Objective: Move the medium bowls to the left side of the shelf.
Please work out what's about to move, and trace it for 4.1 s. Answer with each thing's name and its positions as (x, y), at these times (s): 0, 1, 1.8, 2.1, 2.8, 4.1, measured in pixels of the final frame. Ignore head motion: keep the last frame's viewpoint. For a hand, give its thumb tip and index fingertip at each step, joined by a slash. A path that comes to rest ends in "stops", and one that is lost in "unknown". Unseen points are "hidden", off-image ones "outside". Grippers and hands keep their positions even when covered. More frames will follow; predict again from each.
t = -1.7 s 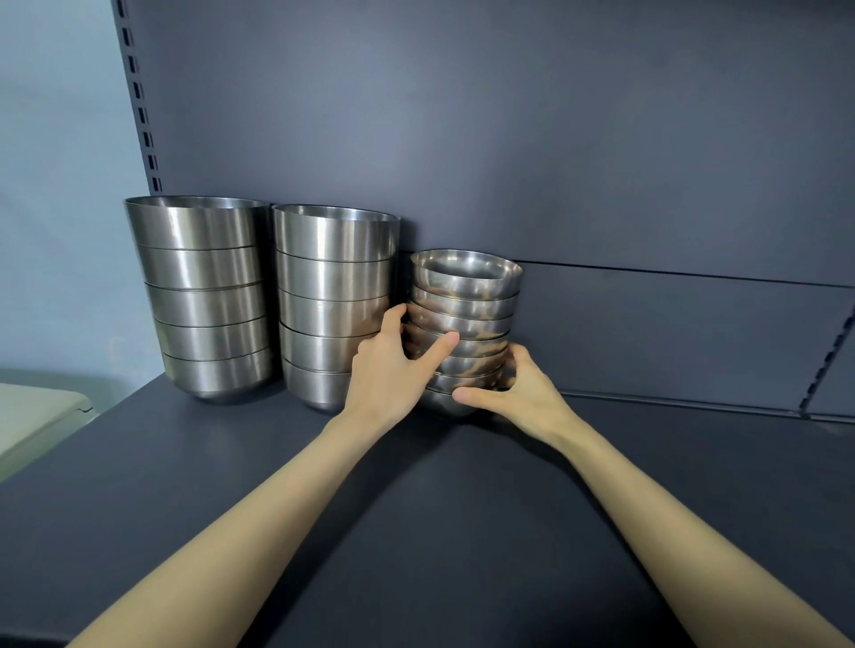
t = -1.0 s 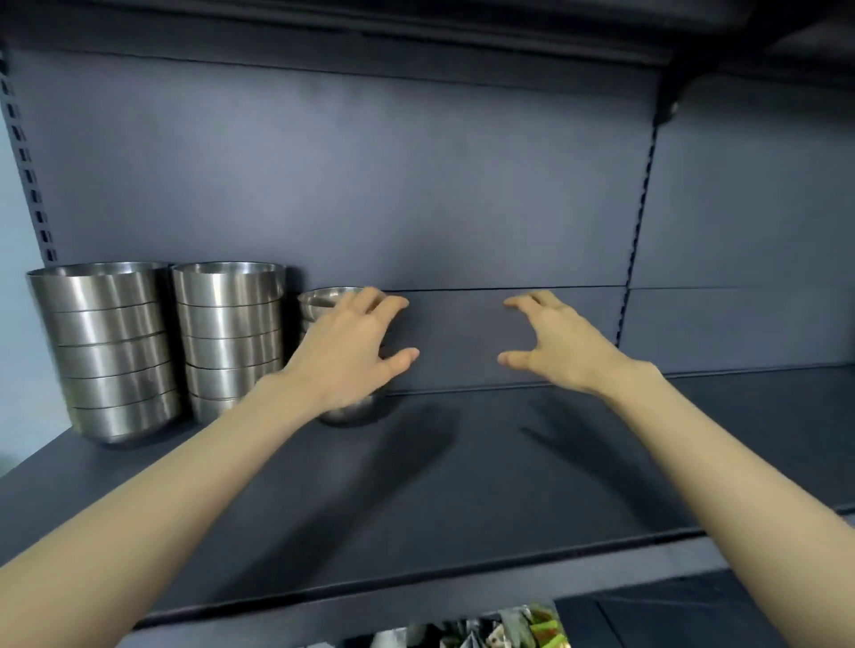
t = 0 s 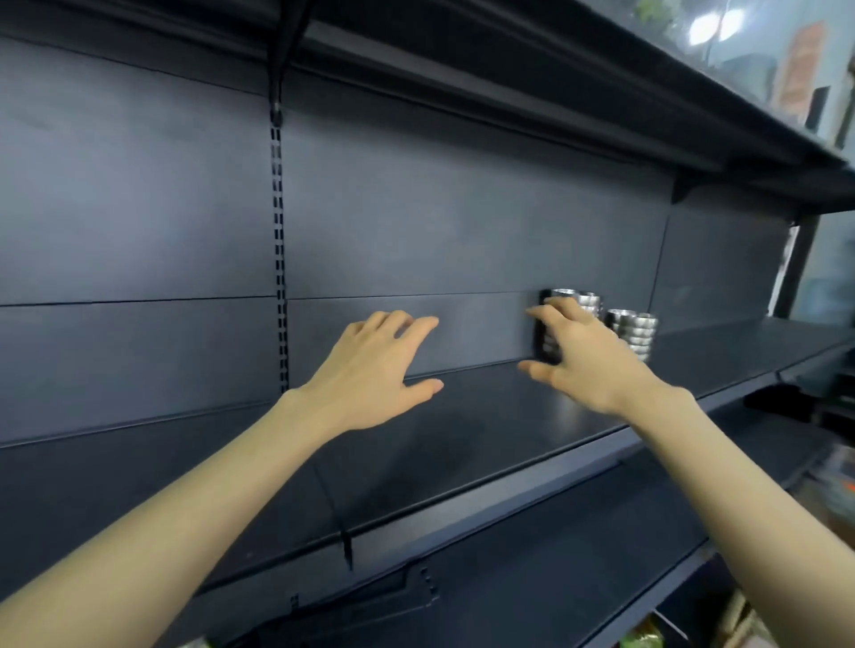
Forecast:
stack of seven medium steel bowls: (568, 318) (568, 318) (574, 323) (572, 325) (560, 329) (574, 335)
left hand: (447, 373)/(439, 307) (587, 340)/(561, 309) (588, 349)/(547, 335) (586, 350)/(548, 337) (575, 357)/(542, 340) (596, 374)/(561, 349)
right hand: (517, 364)/(526, 307) (601, 317)/(607, 291) (583, 315)/(599, 291) (582, 317)/(593, 292) (586, 328)/(571, 311) (610, 337)/(583, 321)

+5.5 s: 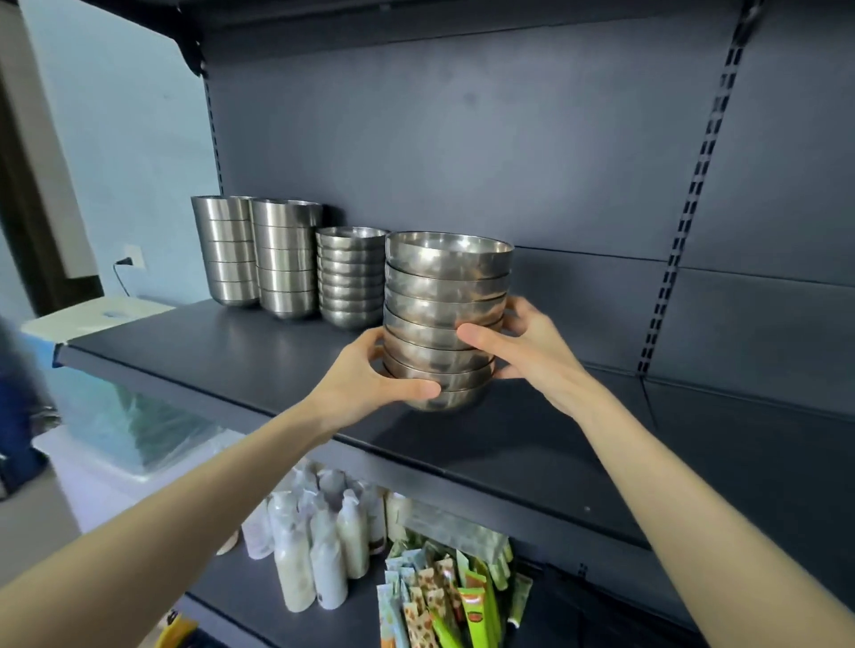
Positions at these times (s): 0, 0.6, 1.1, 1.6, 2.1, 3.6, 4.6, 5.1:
stack of seven medium steel bowls: (444, 319) (418, 303) (421, 292) (422, 287) stops
left hand: (438, 391)/(415, 343) (395, 345)/(399, 315) (401, 331)/(396, 306) (406, 322)/(392, 300) (404, 320)/(389, 298) (521, 325)/(541, 240) outside outside
right hand: (457, 331)/(475, 302) (404, 300)/(437, 294) (405, 290)/(439, 283) (408, 285)/(436, 276) (408, 286)/(432, 275) (657, 348)/(717, 271) outside unknown

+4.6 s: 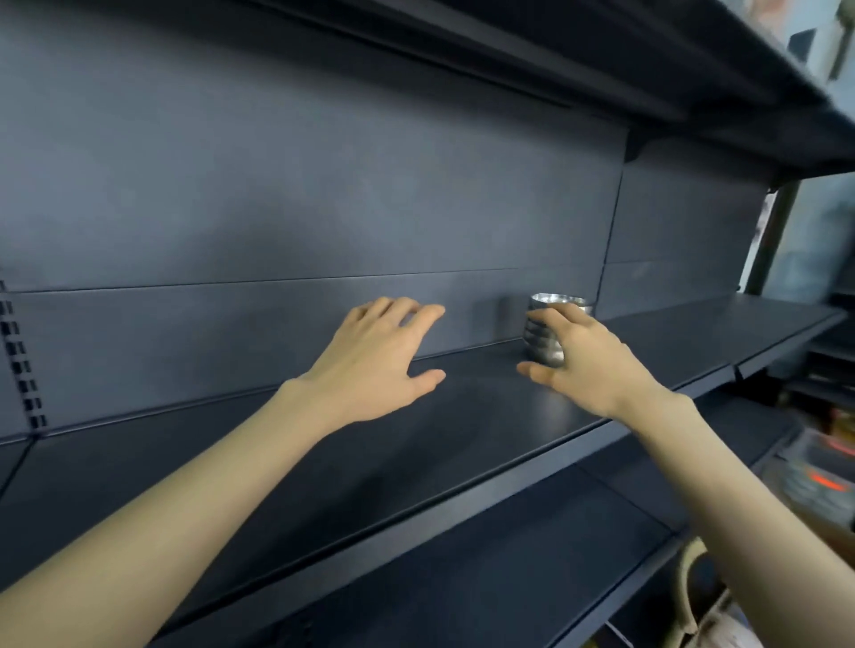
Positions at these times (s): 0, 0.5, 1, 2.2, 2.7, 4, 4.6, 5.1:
stack of five medium steel bowls: (553, 327) (553, 327) (560, 328) (541, 316) (425, 390) outside outside outside
left hand: (447, 362)/(444, 297) (552, 347)/(537, 305) (575, 358)/(529, 325) (573, 349)/(516, 326) (486, 464)/(381, 411) outside outside outside
right hand: (516, 360)/(529, 308) (588, 337)/(592, 306) (586, 327)/(586, 302) (584, 319)/(555, 299) (505, 410)/(445, 354) outside outside outside

